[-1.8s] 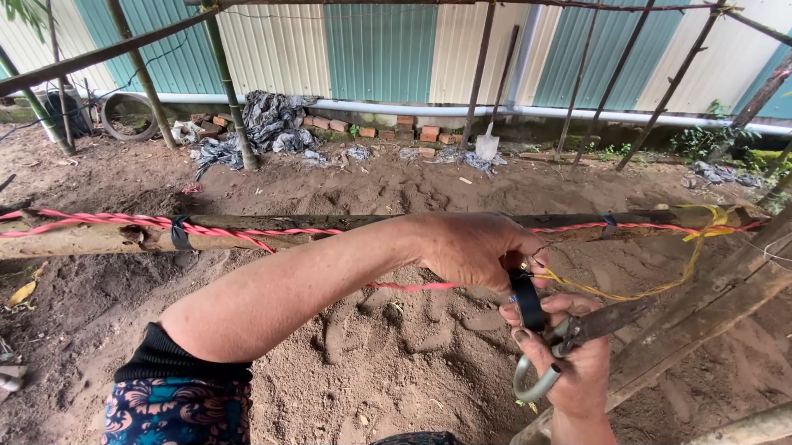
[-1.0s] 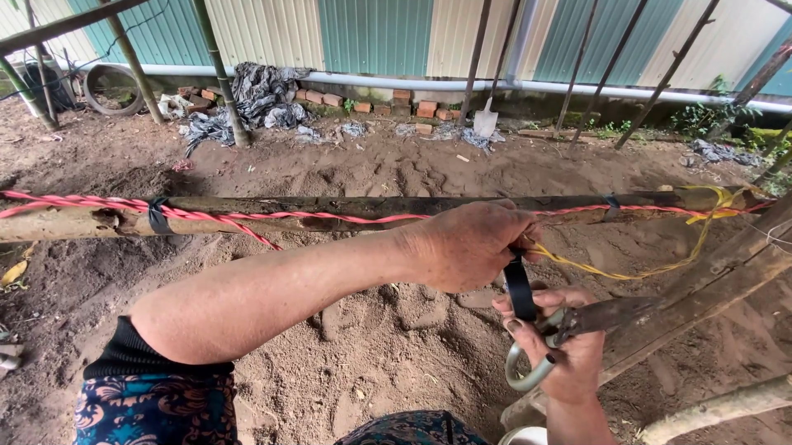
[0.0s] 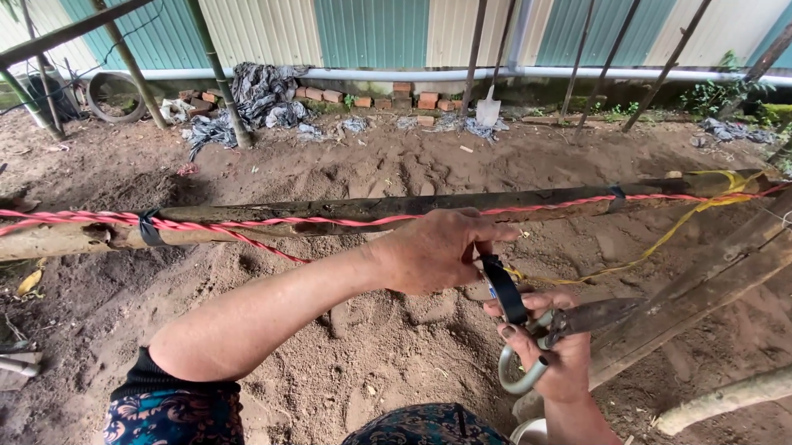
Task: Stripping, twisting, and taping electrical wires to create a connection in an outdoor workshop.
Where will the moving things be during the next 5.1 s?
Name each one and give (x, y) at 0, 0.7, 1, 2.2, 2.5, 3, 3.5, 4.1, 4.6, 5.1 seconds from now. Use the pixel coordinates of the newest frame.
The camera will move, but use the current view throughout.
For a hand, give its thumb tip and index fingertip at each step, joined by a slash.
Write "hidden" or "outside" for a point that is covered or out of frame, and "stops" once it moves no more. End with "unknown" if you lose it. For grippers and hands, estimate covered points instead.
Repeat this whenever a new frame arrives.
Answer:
black electrical tape roll: (505, 293) (492, 290) (499, 279) (492, 266) (501, 269) (507, 271) (513, 266) (511, 273) (513, 262) (518, 278)
large metal scissors: (553, 326) (533, 322) (535, 317) (582, 222) (570, 224) (570, 226) (566, 219) (567, 224) (568, 219) (573, 220)
red twisted wire: (297, 258) (315, 266) (325, 258) (311, 264) (320, 259) (343, 254) (333, 256) (337, 257) (346, 260) (324, 257)
yellow twisted wire: (637, 261) (637, 273) (638, 275) (674, 238) (674, 238) (674, 227) (667, 222) (669, 228) (663, 229) (670, 218)
left hand: (482, 277)/(521, 237) (501, 242)/(500, 254) (503, 240)/(513, 243) (493, 236)/(506, 160) (493, 236)/(511, 158) (503, 233)/(507, 142) (507, 223)/(504, 143) (507, 228)/(511, 156) (495, 234)/(503, 145) (506, 234)/(514, 168)
right hand: (511, 331)/(530, 308) (491, 325)/(512, 309) (496, 321)/(515, 290) (529, 249)/(541, 173) (521, 231)/(533, 183) (525, 234)/(542, 177) (523, 225)/(544, 183) (525, 237)/(529, 195) (522, 229)/(529, 183) (528, 238)/(535, 198)

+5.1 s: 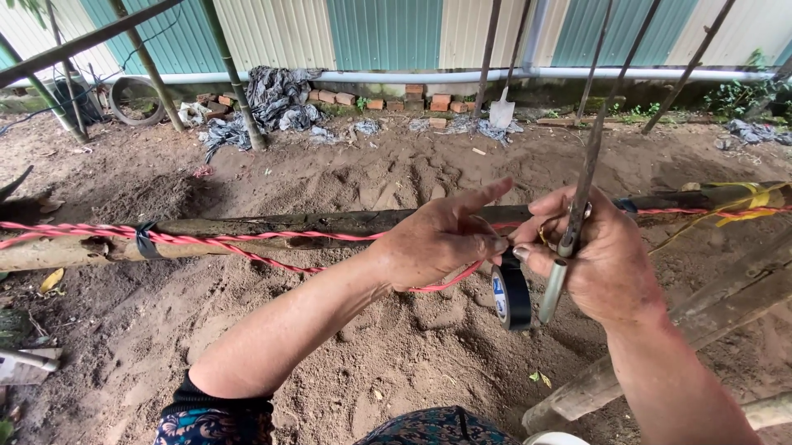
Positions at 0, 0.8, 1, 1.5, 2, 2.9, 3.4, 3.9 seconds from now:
black electrical tape roll: (511, 297) (501, 286) (502, 285) (504, 315) (507, 340) (491, 346) (481, 395) (485, 411)
large metal scissors: (570, 237) (625, 269) (629, 331) (540, 352) (539, 375) (524, 380) (512, 426) outside
red twisted wire: (316, 271) (319, 266) (325, 266) (325, 268) (296, 272) (353, 272) (360, 290) (368, 276)
yellow twisted wire: (671, 239) (687, 230) (652, 258) (653, 260) (666, 282) (642, 257) (610, 301) (654, 313)
left hand: (499, 251)/(510, 182) (489, 246)/(512, 197) (496, 245)/(513, 198) (521, 285)/(514, 294) (516, 315)/(495, 324) (457, 315)/(465, 274) (462, 375)/(481, 358) (480, 348)/(508, 346)
right hand: (525, 254)/(531, 214) (575, 267)/(582, 222) (586, 309)/(599, 298) (490, 339)/(531, 326) (497, 363)/(529, 351) (494, 374)/(508, 365) (475, 422)/(498, 414) outside/(502, 440)

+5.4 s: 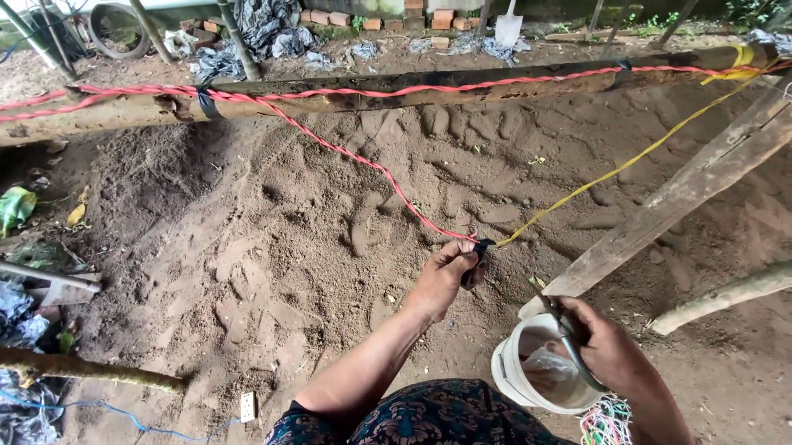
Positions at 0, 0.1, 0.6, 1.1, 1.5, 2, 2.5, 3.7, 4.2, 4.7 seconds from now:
black electrical tape roll: (471, 269) (471, 270) (474, 272) (473, 278) (477, 277) (433, 292) (416, 267) (426, 285) (445, 285) (484, 276)
large metal scissors: (563, 324) (565, 316) (541, 276) (527, 259) (536, 258) (614, 286) (467, 180) (482, 202) (511, 188) (562, 269)
red twisted wire: (377, 167) (379, 168) (376, 174) (373, 174) (376, 167) (365, 133) (365, 133) (372, 146) (383, 148) (380, 150)
yellow twisted wire: (625, 166) (622, 164) (617, 168) (610, 175) (618, 168) (594, 127) (594, 127) (646, 143) (663, 141) (611, 143)
left hand: (471, 259)/(481, 262) (475, 261)/(478, 260) (471, 258)/(478, 264) (475, 259)/(481, 265) (477, 263)/(484, 267) (428, 278)/(432, 287) (408, 257)/(416, 258) (416, 278)/(423, 277) (436, 277)/(440, 276) (488, 269)/(494, 272)
right hand: (552, 352)/(555, 303) (554, 346)/(559, 297) (534, 324)/(534, 260) (529, 303)/(511, 245) (537, 292)/(523, 246) (600, 312)/(597, 264) (468, 193)/(464, 167) (476, 215)/(463, 171) (498, 206)/(481, 165) (519, 280)/(545, 218)

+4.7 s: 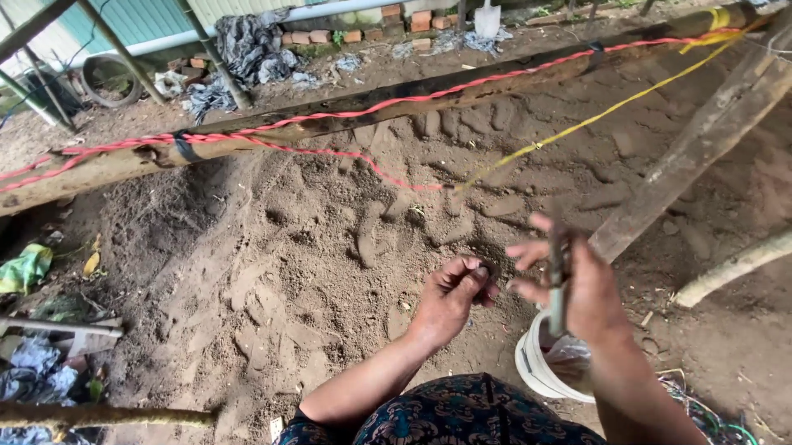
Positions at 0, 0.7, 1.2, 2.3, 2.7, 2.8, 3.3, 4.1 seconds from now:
black electrical tape roll: (480, 282) (511, 303) (537, 311) (720, 182) outside outside outside hidden
large metal scissors: (558, 266) (588, 288) (575, 308) (779, 196) outside outside outside (737, 155)
left hand: (484, 274)/(490, 277) (513, 305)/(523, 306) (536, 313)/(542, 317) (695, 206)/(689, 137) outside outside outside (619, 157)/(650, 140)
right hand: (516, 282)/(533, 216) (598, 262)/(574, 256) (552, 310)/(562, 282) (715, 192)/(759, 169) outside outside outside (741, 134)/(739, 126)

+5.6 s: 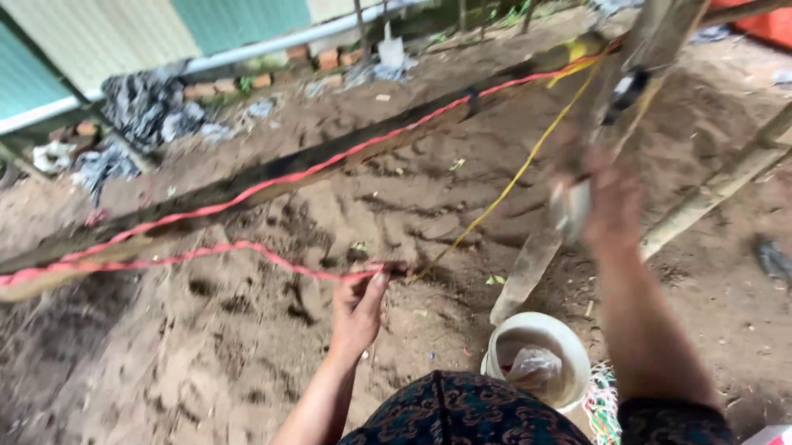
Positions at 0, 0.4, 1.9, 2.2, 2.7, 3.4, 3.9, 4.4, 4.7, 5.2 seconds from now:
large metal scissors: (572, 198) outside (569, 124) (552, 127) stops
red twisted wire: (247, 245) (250, 245) (248, 233) (240, 231) (234, 223) (228, 220) (233, 223) (233, 214) (233, 218) (236, 222)
yellow twisted wire: (514, 179) (564, 116) (546, 151) (410, 158) (377, 153) (302, 169) (286, 169) (317, 166) (305, 163) (305, 164)
left hand: (381, 275)/(389, 268) (389, 275)/(399, 268) (393, 239)/(403, 243) (392, 241)/(401, 233) (373, 238)/(388, 232) (374, 247)/(381, 239) (381, 251)/(395, 238) (374, 236)/(383, 230) (377, 237)/(387, 229) (376, 244)/(382, 236)
right hand: (594, 133)/(593, 122) (668, 13)/outside (599, 123)/(553, 103) (539, 157)/(528, 123) (398, 240)/(386, 221) (376, 253)/(375, 234) (381, 251)/(379, 235) (397, 241)/(394, 221) (394, 249)/(386, 227) (389, 253)/(388, 224)

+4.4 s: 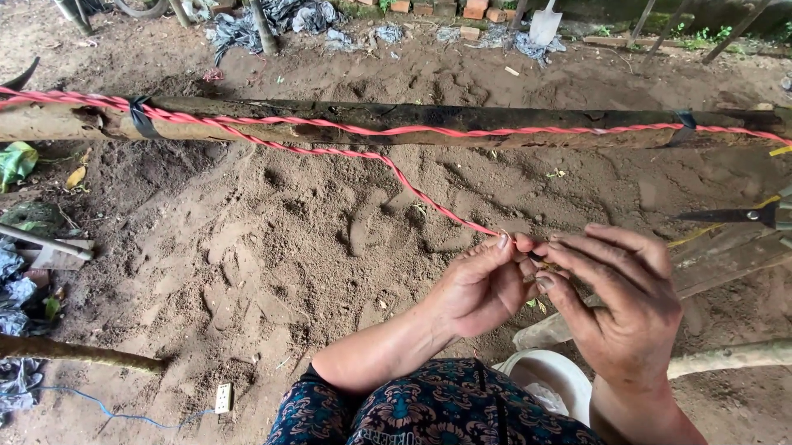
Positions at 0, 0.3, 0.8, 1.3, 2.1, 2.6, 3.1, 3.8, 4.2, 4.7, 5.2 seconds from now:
red twisted wire: (381, 157) (379, 161) (382, 167) (381, 170) (381, 178) (385, 176) (384, 180) (386, 167) (389, 164) (390, 151) (386, 162)
yellow twisted wire: (691, 236) (690, 236) (694, 239) (689, 245) (708, 245) (707, 240) (706, 235) (685, 241) (704, 235) (702, 229) (697, 232)
left hand: (511, 246)/(525, 246) (513, 248)/(530, 246) (511, 256)/(523, 252) (509, 260)/(525, 260) (526, 270)/(548, 261) (522, 273)/(542, 255) (520, 261)/(525, 264) (532, 262)/(539, 240) (522, 247)/(530, 241) (516, 256)/(519, 239) (523, 260)/(477, 179)
right hand: (546, 270)/(552, 248) (536, 275)/(540, 249) (529, 277)/(547, 248) (525, 282)/(537, 257) (561, 287)/(569, 277) (571, 275)/(573, 259) (540, 260)/(525, 220) (554, 245)/(547, 237) (560, 240)/(565, 223) (525, 254)/(524, 234) (518, 249)/(509, 215)

